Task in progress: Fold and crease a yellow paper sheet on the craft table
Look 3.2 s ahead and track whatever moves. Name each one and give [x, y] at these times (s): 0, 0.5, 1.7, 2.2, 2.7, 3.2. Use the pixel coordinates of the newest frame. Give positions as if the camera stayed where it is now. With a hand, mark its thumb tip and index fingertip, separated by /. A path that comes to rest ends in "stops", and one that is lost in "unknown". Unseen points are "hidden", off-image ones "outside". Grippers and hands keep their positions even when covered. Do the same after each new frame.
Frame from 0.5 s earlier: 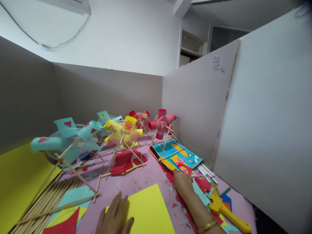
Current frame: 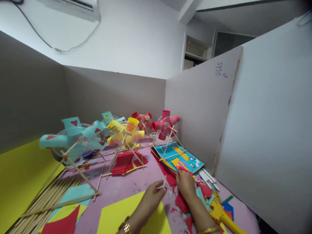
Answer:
yellow paper sheet: [133, 220] [133, 220] [133, 220] [133, 220] [133, 220] [135, 228]
left hand: [165, 188]/[164, 181] [168, 171]/[166, 170] [176, 171]/[175, 172] [171, 167]/[170, 167] unknown
right hand: [177, 174]/[179, 176] [180, 172]/[179, 176] [181, 171]/[179, 173] [181, 172]/[179, 173] [177, 178]/[177, 181] [144, 207]/[142, 189]

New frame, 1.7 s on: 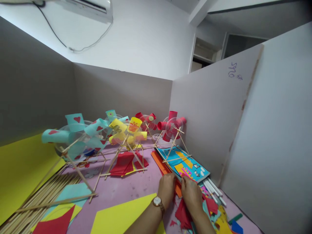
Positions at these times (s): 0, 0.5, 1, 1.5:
yellow paper sheet: [127, 220] [127, 220] [127, 220] outside
blue cartoon-cover paper pad: [183, 164] [183, 165] [182, 166] [180, 171]
left hand: [178, 178]/[177, 179] [173, 172]/[172, 173] unknown
right hand: [184, 179]/[181, 180] [184, 180]/[181, 180] [179, 186]/[178, 189] [141, 215]/[140, 194]

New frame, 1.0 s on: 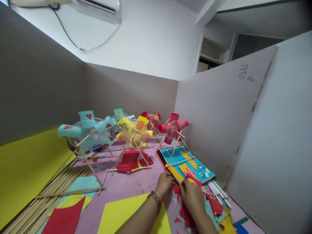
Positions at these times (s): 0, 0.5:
yellow paper sheet: [134, 218] [136, 230]
right hand: [183, 185]/[182, 188] [147, 209]/[146, 190]

